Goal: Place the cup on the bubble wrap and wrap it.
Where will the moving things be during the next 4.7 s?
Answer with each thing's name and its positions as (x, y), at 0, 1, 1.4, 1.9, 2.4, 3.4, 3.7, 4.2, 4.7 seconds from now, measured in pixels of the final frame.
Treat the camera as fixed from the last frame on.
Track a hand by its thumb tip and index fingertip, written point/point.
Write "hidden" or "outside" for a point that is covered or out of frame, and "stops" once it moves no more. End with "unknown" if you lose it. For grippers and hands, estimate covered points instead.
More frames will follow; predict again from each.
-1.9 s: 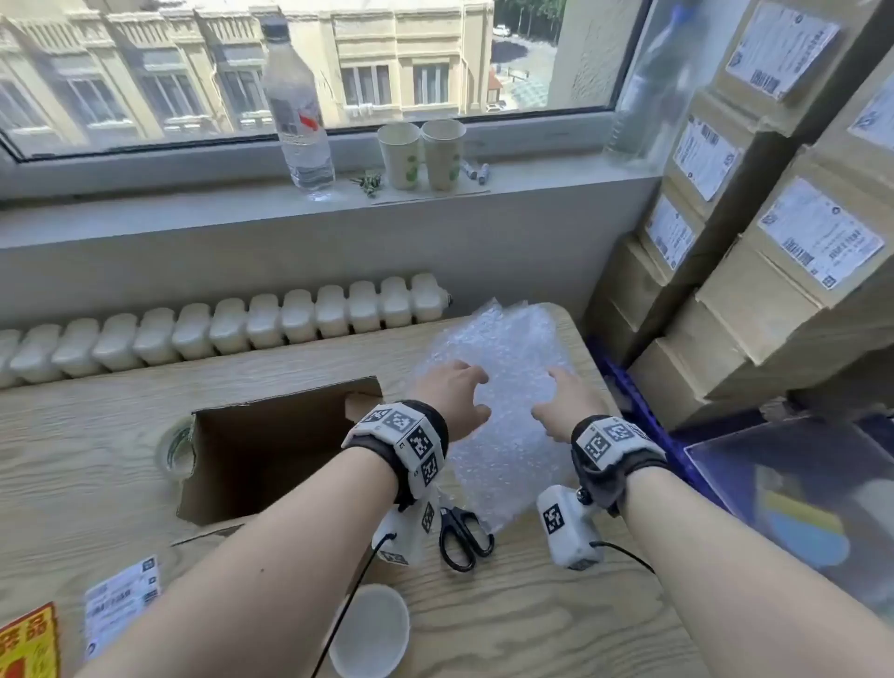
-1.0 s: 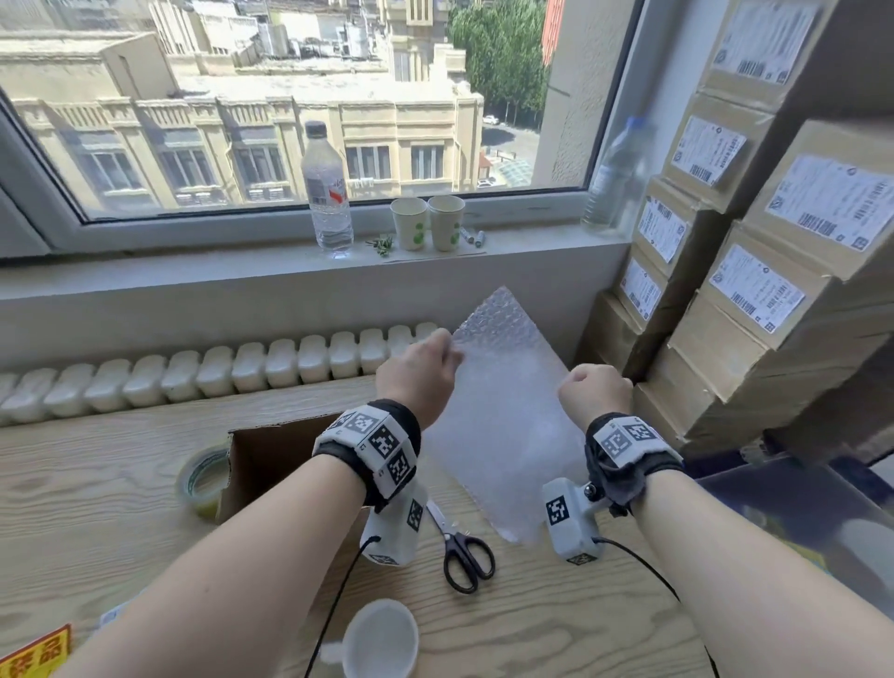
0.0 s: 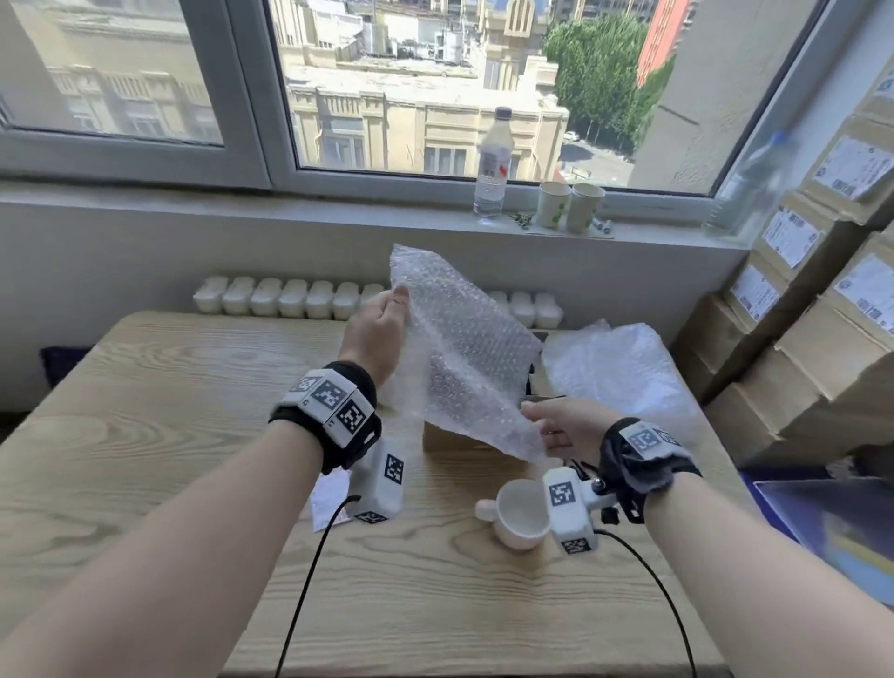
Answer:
bubble wrap sheet: (464, 356) (407, 524) (432, 515) (454, 493) (466, 502) (466, 509) (447, 511) (430, 516) (425, 514)
white cup: (521, 513) (521, 513) (521, 513) (521, 513) (523, 511) (504, 494) (474, 503) (423, 521) (423, 521)
left hand: (400, 282)/(401, 321) (417, 461)/(392, 475) (462, 484)/(434, 486) (431, 479)/(439, 483) (458, 482)/(459, 483) (466, 472)/(469, 477) (461, 473)/(465, 478) (445, 478)/(449, 482) (459, 462)/(456, 473)
right hand: (520, 412)/(517, 421) (431, 478)/(431, 484) (451, 468)/(449, 477) (520, 469)/(523, 480) (544, 503)/(548, 509) (532, 478)/(537, 486) (497, 488)/(503, 488) (485, 501)/(474, 500) (476, 505)/(459, 501)

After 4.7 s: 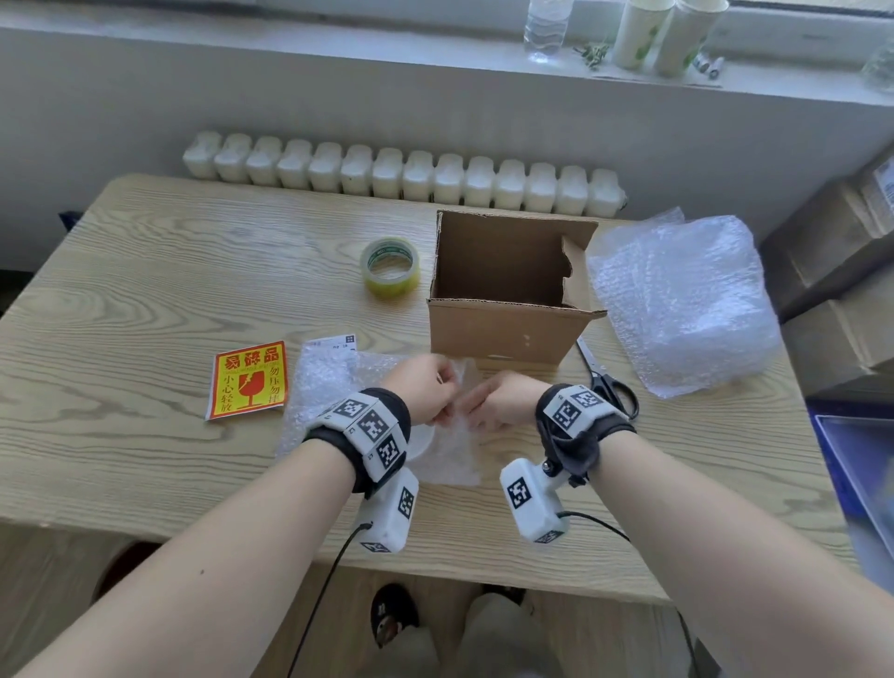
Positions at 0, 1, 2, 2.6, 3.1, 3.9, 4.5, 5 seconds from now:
bubble wrap sheet: (416, 431) (374, 421) (360, 401) (401, 383) (438, 411) (433, 356) (424, 374) (417, 380)
white cup: (419, 436) (419, 436) (358, 421) (368, 412) (428, 403) (436, 384) (418, 415) (419, 418)
open cardboard box: (511, 287) (511, 287) (511, 287) (511, 287) (535, 291) (495, 291) stops
left hand: (462, 378)/(456, 390) (330, 413)/(288, 387) (312, 418)/(286, 386) (350, 406)/(350, 349) (399, 394)/(359, 346) (408, 408)/(415, 360) (402, 383)/(394, 368) (396, 382)/(394, 378)
right hand: (478, 424)/(461, 417) (409, 431)/(425, 434) (370, 389)/(363, 377) (428, 372)/(415, 364) (518, 406)/(518, 404) (456, 318)/(412, 325) (547, 349)/(521, 346) (444, 389)/(455, 393)

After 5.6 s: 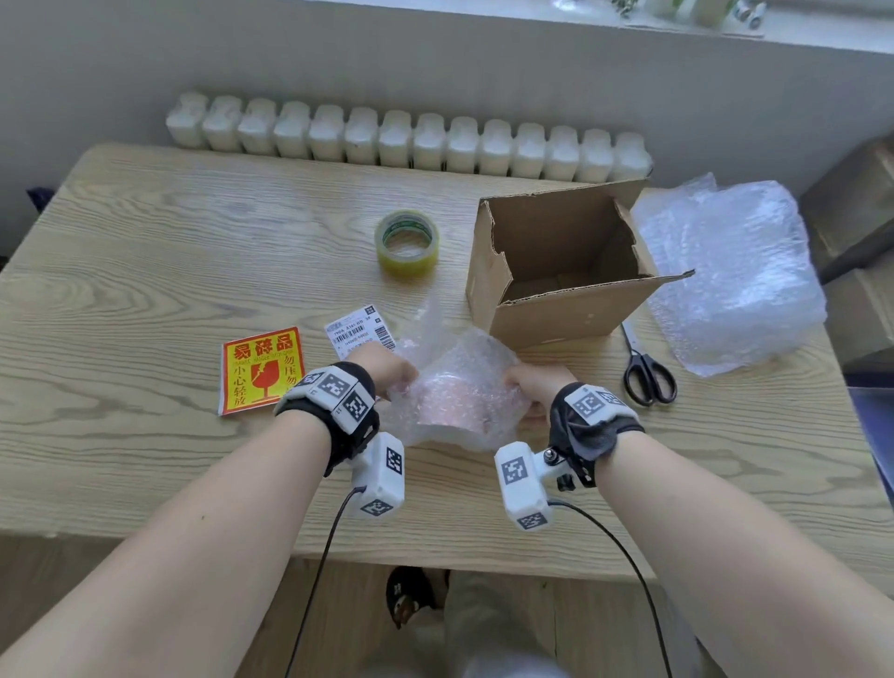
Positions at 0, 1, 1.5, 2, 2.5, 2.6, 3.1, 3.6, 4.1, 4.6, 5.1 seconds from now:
bubble wrap sheet: (454, 384) (436, 408) (410, 407) (461, 377) (442, 340) (437, 336) (423, 334) (431, 340) (437, 316) (453, 386) (466, 398)
white cup: (453, 403) (447, 413) (427, 407) (455, 380) (433, 358) (428, 361) (393, 350) (407, 346) (428, 335) (452, 404) (466, 407)
left hand: (412, 375)/(405, 381) (390, 387)/(390, 398) (381, 378)/(368, 386) (372, 285)/(356, 321) (461, 320)/(440, 327) (454, 330)/(433, 324) (399, 344)/(396, 339) (407, 335)/(398, 324) (427, 328)/(424, 324) (451, 402)/(421, 392) (452, 361)/(433, 367)
right hand: (499, 384)/(507, 393) (432, 389)/(430, 365) (437, 450)/(433, 398) (452, 371)/(479, 357) (445, 383)/(456, 330) (463, 366)/(440, 324) (440, 323)/(470, 311) (460, 291)/(484, 337) (487, 322)/(485, 324) (500, 371)/(515, 395) (490, 395)/(507, 395)

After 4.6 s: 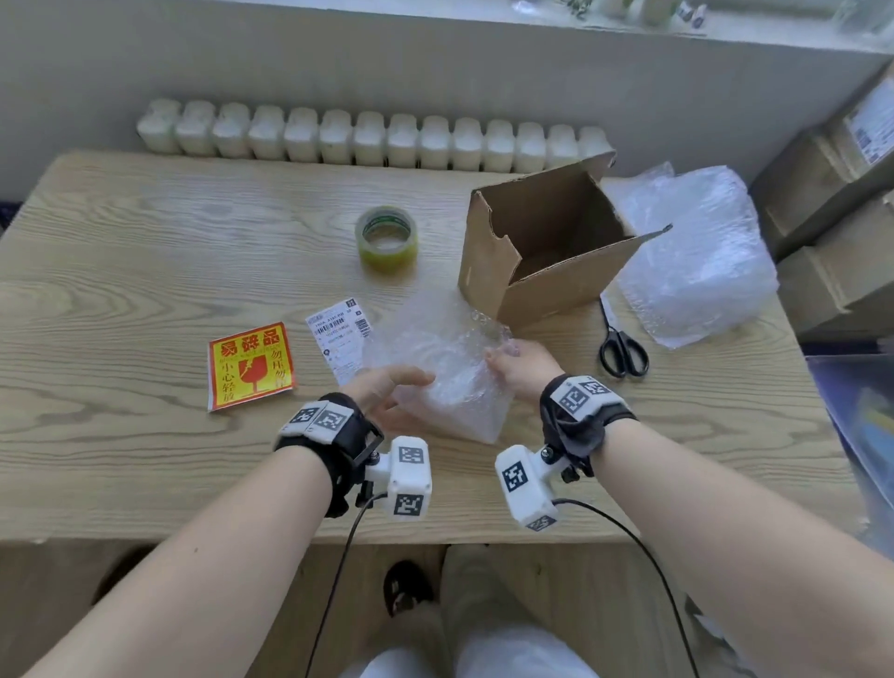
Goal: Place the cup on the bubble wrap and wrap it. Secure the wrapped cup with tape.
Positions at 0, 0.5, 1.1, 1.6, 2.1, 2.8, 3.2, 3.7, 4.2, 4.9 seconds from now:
bubble wrap sheet: (440, 366) (452, 378) (447, 393) (459, 397) (460, 395) (458, 396) (446, 394) stops
white cup: (440, 384) (454, 387) (449, 391) stops
roll of yellowish tape: (386, 239) (386, 239) (386, 239) (386, 239) (386, 239) (386, 239) (386, 239) (388, 241) (414, 226) (411, 215)
open cardboard box: (548, 245) (548, 245) (548, 245) (548, 245) (548, 245) (548, 245) (548, 211) (549, 187) (553, 175) (563, 160)
left hand: (439, 379)/(409, 377) (437, 343)/(420, 351) (392, 359)/(387, 373) (451, 364)/(461, 364) (451, 367)/(456, 357) (450, 363)/(439, 364) (400, 249)/(396, 241) (393, 258)/(393, 254) (401, 207)/(409, 210) (419, 162)/(419, 189)
right hand: (484, 350)/(499, 370) (475, 373)/(492, 374) (500, 374)/(513, 382) (503, 371)/(515, 379) (487, 335)/(469, 350) (462, 337)/(460, 345) (468, 281)/(451, 285) (456, 250)/(443, 243) (453, 228)/(425, 217) (431, 218)/(430, 186)

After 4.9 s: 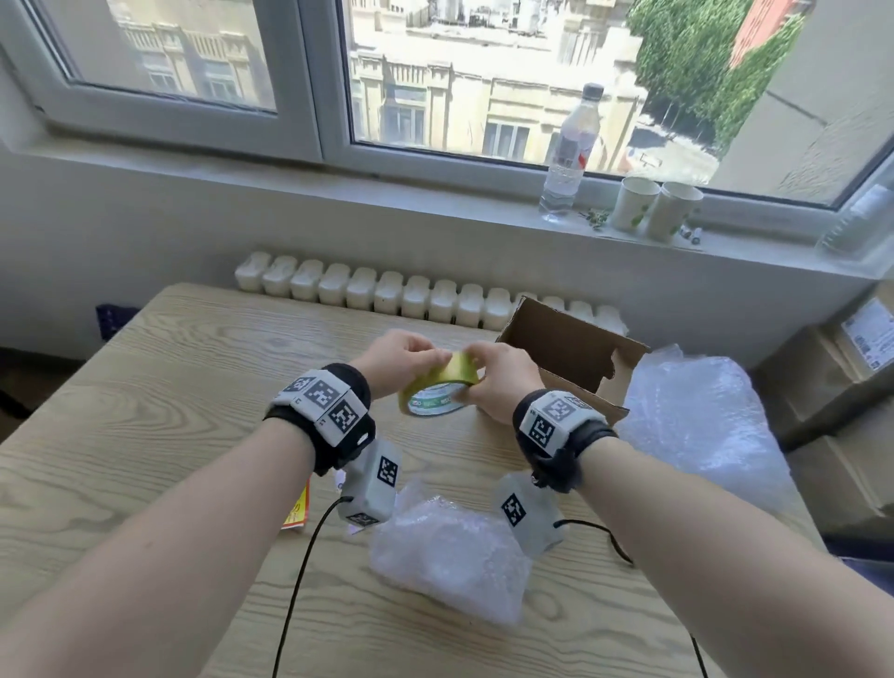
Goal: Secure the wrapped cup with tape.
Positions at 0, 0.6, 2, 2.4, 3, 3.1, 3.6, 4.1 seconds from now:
roll of yellowish tape: (439, 384) (494, 356) (481, 362) (478, 366) (483, 357) (485, 360) (465, 369) (401, 428)
left hand: (450, 352)/(448, 371) (502, 328)/(496, 348) (505, 363)/(500, 365) (493, 373)/(492, 370) (499, 364)/(497, 357) (501, 368)/(498, 362) (493, 366)/(493, 336) (437, 412)/(429, 418)
right hand: (455, 392)/(458, 365) (520, 374)/(507, 358) (542, 348)/(510, 340) (517, 348)/(509, 342) (510, 337)/(515, 339) (518, 336)/(519, 339) (513, 343)/(514, 352) (495, 437)/(493, 439)

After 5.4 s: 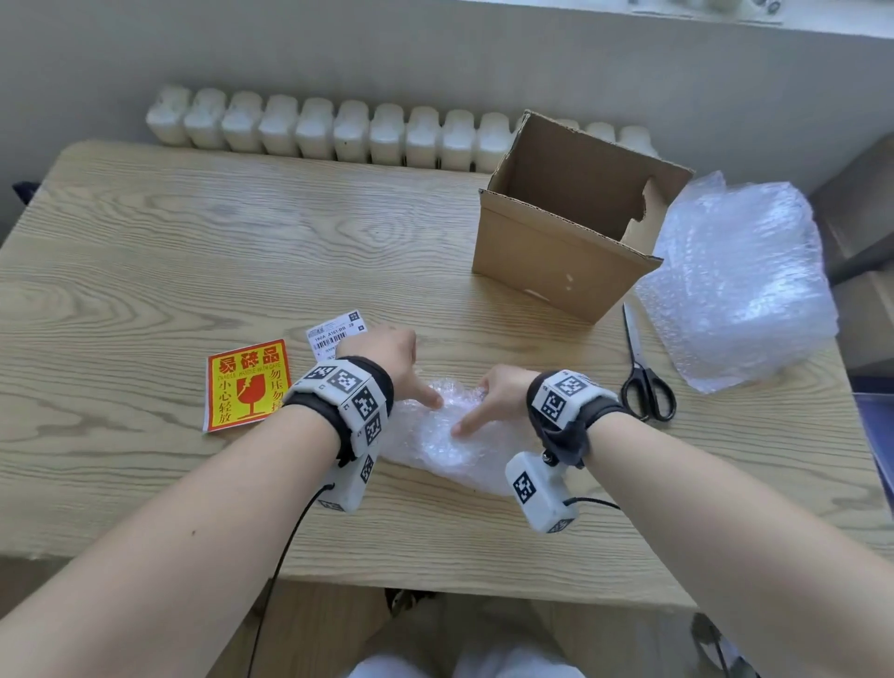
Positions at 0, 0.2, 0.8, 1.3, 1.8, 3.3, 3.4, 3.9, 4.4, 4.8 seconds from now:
bubble wrap sheet: (450, 436) (449, 444) (426, 448) (422, 450) (449, 397) (501, 397) stops
white cup: (453, 440) (450, 448) (432, 455) (427, 458) (450, 401) (506, 403) stops
roll of yellowish tape: hidden hidden (387, 358) (360, 364) (359, 346) (449, 400) (450, 400) (448, 404) (447, 407) (439, 413)
left hand: (448, 403)/(409, 364) (446, 406)/(411, 366) (420, 387)/(395, 349) (406, 394)/(383, 360) (399, 349)/(375, 345) (486, 362)/(463, 385) (488, 361)/(462, 384) (488, 358)/(460, 386) (483, 369)/(465, 392) (472, 381)/(447, 383)
right hand: (448, 433)/(486, 409) (446, 440)/(478, 409) (434, 459)/(468, 436) (448, 456)/(476, 452) (451, 408)/(478, 359) (479, 375)/(501, 371) (482, 377)/(502, 372) (491, 355)/(508, 364) (488, 364)/(513, 364) (481, 362)/(503, 358)

